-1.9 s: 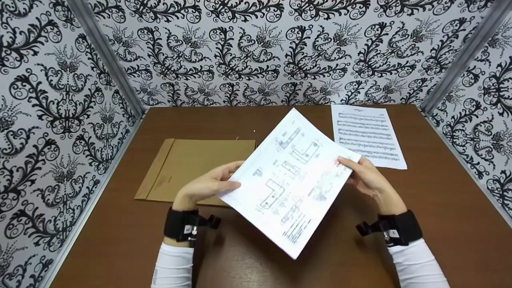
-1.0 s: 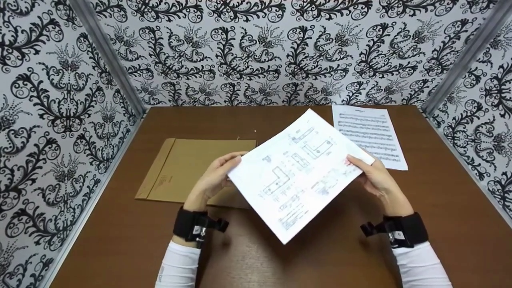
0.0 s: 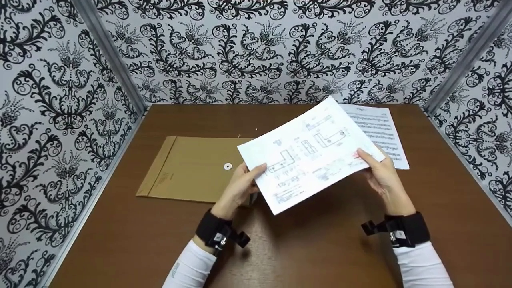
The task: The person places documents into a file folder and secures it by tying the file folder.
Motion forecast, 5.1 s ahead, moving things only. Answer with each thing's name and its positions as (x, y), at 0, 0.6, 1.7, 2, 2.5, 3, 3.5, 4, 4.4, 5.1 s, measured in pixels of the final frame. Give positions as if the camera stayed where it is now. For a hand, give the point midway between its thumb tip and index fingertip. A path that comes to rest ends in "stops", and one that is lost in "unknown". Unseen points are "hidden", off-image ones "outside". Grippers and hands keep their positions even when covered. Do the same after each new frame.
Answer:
white technical drawing sheet: (308, 155) (304, 156) (291, 166) (290, 168) (289, 171) (291, 174) (297, 177) (298, 177) (300, 169) (304, 167)
left hand: (268, 165) (267, 163) (254, 166) (252, 166) (251, 165) (252, 169) (259, 172) (260, 174) (250, 173) (251, 174)
right hand: (359, 147) (354, 148) (346, 160) (346, 164) (342, 166) (337, 167) (332, 174) (331, 176) (334, 172) (336, 169)

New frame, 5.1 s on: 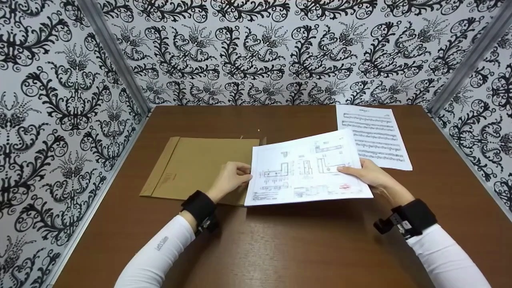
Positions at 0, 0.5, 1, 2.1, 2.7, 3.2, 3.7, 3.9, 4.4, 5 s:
white technical drawing sheet: (306, 168) (310, 170) (311, 170) (306, 165) (301, 164) (288, 165) (273, 167) stops
right hand: (339, 170) (342, 171) (343, 171) (338, 167) (332, 168) (318, 171) (302, 171) (297, 170) (287, 169) (282, 167)

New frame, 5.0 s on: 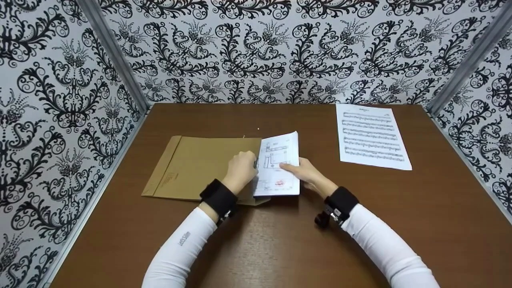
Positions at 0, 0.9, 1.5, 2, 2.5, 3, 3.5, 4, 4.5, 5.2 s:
white technical drawing sheet: (272, 166) (274, 166) (270, 166) (268, 167) (264, 167) (262, 168) (260, 167) (259, 169) hidden hidden
right hand: (281, 166) (296, 166) (285, 166) (277, 166) (271, 167) (264, 168) (261, 169) (258, 168) (257, 168) (255, 172)

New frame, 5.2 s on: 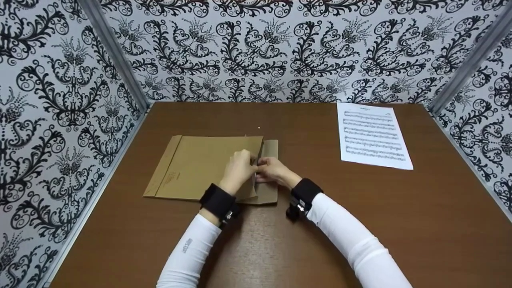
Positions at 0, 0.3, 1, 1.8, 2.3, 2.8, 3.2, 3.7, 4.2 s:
white sheet music page: (373, 135) (373, 135) (373, 135) (373, 135) (373, 135) (373, 135) (372, 136) (367, 141) (358, 149)
left hand: (259, 169) (254, 170) (261, 174) (271, 174) (302, 192) (323, 208) (325, 211) (321, 208) unknown
right hand: (256, 171) (258, 171) (276, 169) (333, 160) (374, 154) (387, 156) (384, 161) (380, 169) (375, 179)

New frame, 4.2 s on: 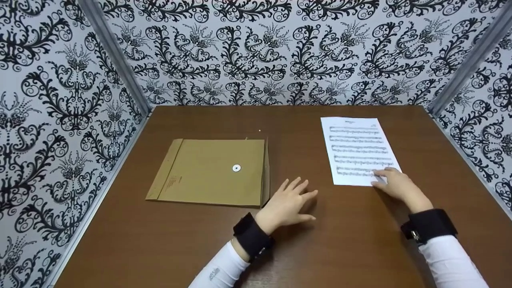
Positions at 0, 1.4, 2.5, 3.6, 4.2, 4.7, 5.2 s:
white sheet music page: (358, 150) (335, 172) (324, 183) stops
right hand: (376, 180) (352, 205) (339, 222) (350, 181) (355, 169) (358, 169) (353, 175)

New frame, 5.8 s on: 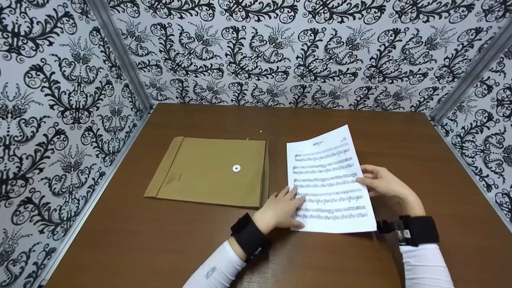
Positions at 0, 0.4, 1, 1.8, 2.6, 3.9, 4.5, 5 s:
white sheet music page: (329, 183) (329, 181) (329, 178) (339, 163) (330, 158) (321, 169) (317, 185) (316, 184)
left hand: (306, 214) (306, 213) (305, 213) (299, 186) (297, 175) (282, 173) (274, 179) (272, 182)
right hand: (356, 178) (355, 176) (357, 174) (371, 165) (362, 160) (361, 159) (366, 158) (367, 157)

